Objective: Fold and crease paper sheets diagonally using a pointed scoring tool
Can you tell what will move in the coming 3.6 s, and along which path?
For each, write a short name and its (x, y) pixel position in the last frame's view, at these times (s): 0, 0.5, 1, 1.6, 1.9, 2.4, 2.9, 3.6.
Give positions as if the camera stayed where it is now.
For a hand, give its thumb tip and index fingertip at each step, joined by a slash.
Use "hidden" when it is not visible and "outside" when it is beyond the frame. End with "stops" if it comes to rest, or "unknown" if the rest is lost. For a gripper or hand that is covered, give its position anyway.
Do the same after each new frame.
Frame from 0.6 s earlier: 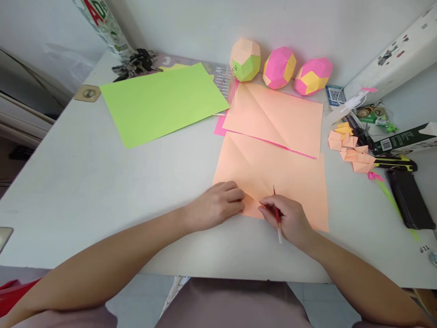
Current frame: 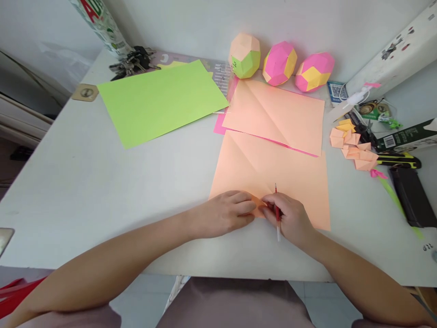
red pen-like scoring tool: (277, 213) (285, 207) (394, 210) (298, 238) (296, 237) (295, 238) (295, 238) (313, 203)
left hand: (250, 218)/(249, 223) (253, 216)/(258, 219) (250, 221)/(262, 220) (255, 233)/(263, 219) (255, 232)/(264, 219) (255, 232)/(263, 219) (254, 231)/(263, 220) (251, 214)/(261, 213)
right hand: (265, 204)/(263, 208) (269, 201)/(268, 199) (431, 204)/(363, 197) (280, 225)/(278, 229) (278, 224)/(277, 229) (279, 224)/(276, 229) (278, 225)/(277, 231) (296, 200)/(296, 206)

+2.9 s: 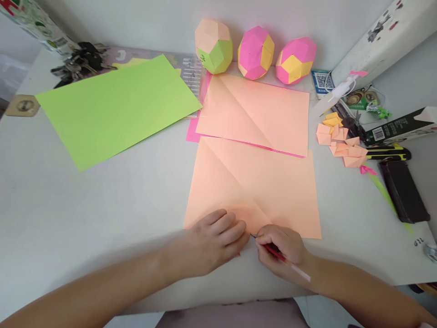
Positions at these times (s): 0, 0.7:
red pen-like scoring tool: (281, 257) (298, 216)
left hand: (238, 250)/(247, 235) (230, 234)/(241, 233)
right hand: (263, 241)/(261, 249) (279, 215)/(281, 219)

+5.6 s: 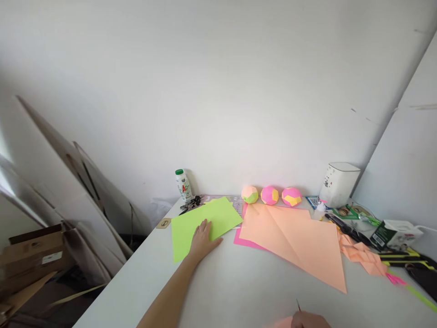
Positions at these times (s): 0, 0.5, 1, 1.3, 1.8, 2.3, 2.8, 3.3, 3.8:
red pen-like scoring tool: hidden hidden (316, 321) (318, 316) (317, 316) (318, 319) (318, 317) (336, 297) (349, 286)
small peach paper rectangle: hidden hidden (291, 310) (293, 304) (293, 303) (294, 303) (294, 302) (318, 271) (329, 263)
lime green paper sheet: (203, 225) (201, 228) (199, 229) (199, 229) (195, 230) (193, 231) (192, 230) stops
left hand: (219, 241)/(211, 225) (216, 237)/(210, 230) (215, 235)/(213, 229) (218, 238)/(218, 230) (218, 238)/(213, 225) (217, 235)/(215, 228) (209, 232)/(206, 228) (206, 229)/(204, 230) (205, 230)/(206, 233)

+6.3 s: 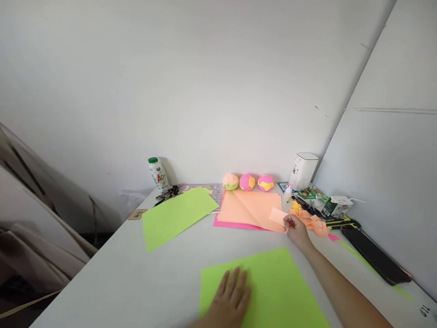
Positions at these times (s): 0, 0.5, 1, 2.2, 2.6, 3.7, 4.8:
red pen-like scoring tool: (290, 223) (270, 254) (309, 236) (274, 325) (289, 300) (267, 277) (264, 280)
small peach paper rectangle: (278, 216) (257, 248) (299, 230) (306, 234) stops
lime green paper sheet: (258, 293) (281, 308) (270, 295) (253, 309) (264, 303) (255, 283) (251, 283)
left hand: (241, 308)/(254, 290) outside/(275, 291) (259, 311)/(263, 275) outside/(216, 327) (224, 293)/(213, 295) (238, 312)/(243, 288) outside/(231, 282)
right hand: (286, 225)/(284, 223) (266, 248)/(261, 248) (302, 235)/(300, 233) outside (267, 296)/(263, 287) (262, 273)/(256, 258) (265, 280)/(250, 262)

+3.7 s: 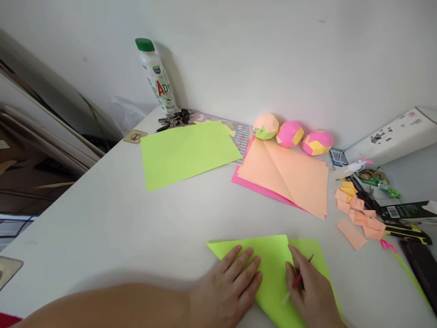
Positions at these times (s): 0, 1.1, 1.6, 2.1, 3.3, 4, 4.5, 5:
lime green paper sheet: (280, 278) (273, 273) (273, 273) (273, 273) (273, 272) (272, 271) (270, 275) (273, 279)
left hand: (253, 299)/(262, 276) (250, 320)/(247, 259) (249, 321)/(248, 260) (249, 320)/(248, 260) (247, 316)/(246, 260) (247, 318)/(247, 260) (245, 317)/(242, 255) (243, 319)/(240, 258)
right hand: (290, 268)/(286, 248) (290, 274)/(277, 250) (290, 275)/(278, 249) (291, 274)/(278, 250) (290, 272)/(278, 251) (290, 271)/(278, 249) (296, 273)/(282, 249) (300, 276)/(285, 245)

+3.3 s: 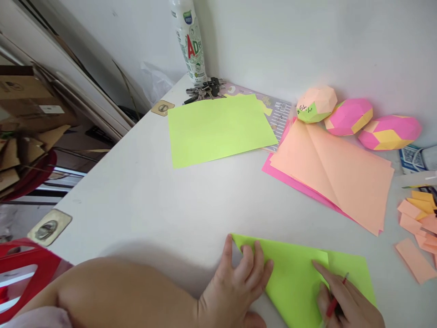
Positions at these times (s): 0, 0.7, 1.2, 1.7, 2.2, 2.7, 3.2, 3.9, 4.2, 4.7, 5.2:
red pen-like scoring tool: (334, 302) (335, 303) (338, 307) (339, 310) (340, 310) (338, 309) (339, 312) (339, 305) (338, 309) (333, 309) (322, 301)
lime green paper sheet: (305, 285) (305, 284) (302, 287) (305, 294) (303, 292) (302, 292) (303, 295) (305, 285) (303, 287) (304, 300) (303, 301)
left hand: (270, 322)/(273, 262) (270, 325)/(274, 262) (267, 322)/(268, 256) (263, 322)/(265, 257) (262, 321)/(263, 257) (261, 321)/(264, 257) (260, 322)/(264, 257) (267, 318)/(265, 253) (265, 319)/(261, 249) (255, 303)/(254, 245) (252, 318)/(255, 248)
right hand: (325, 290)/(315, 263) (326, 289)/(315, 262) (335, 294)/(322, 263) (341, 300)/(330, 262) (341, 300)/(330, 261) (341, 301)/(330, 260) (340, 295)/(321, 260) (340, 289)/(328, 261) (341, 291)/(325, 258) (338, 297)/(314, 261) (328, 294)/(308, 259)

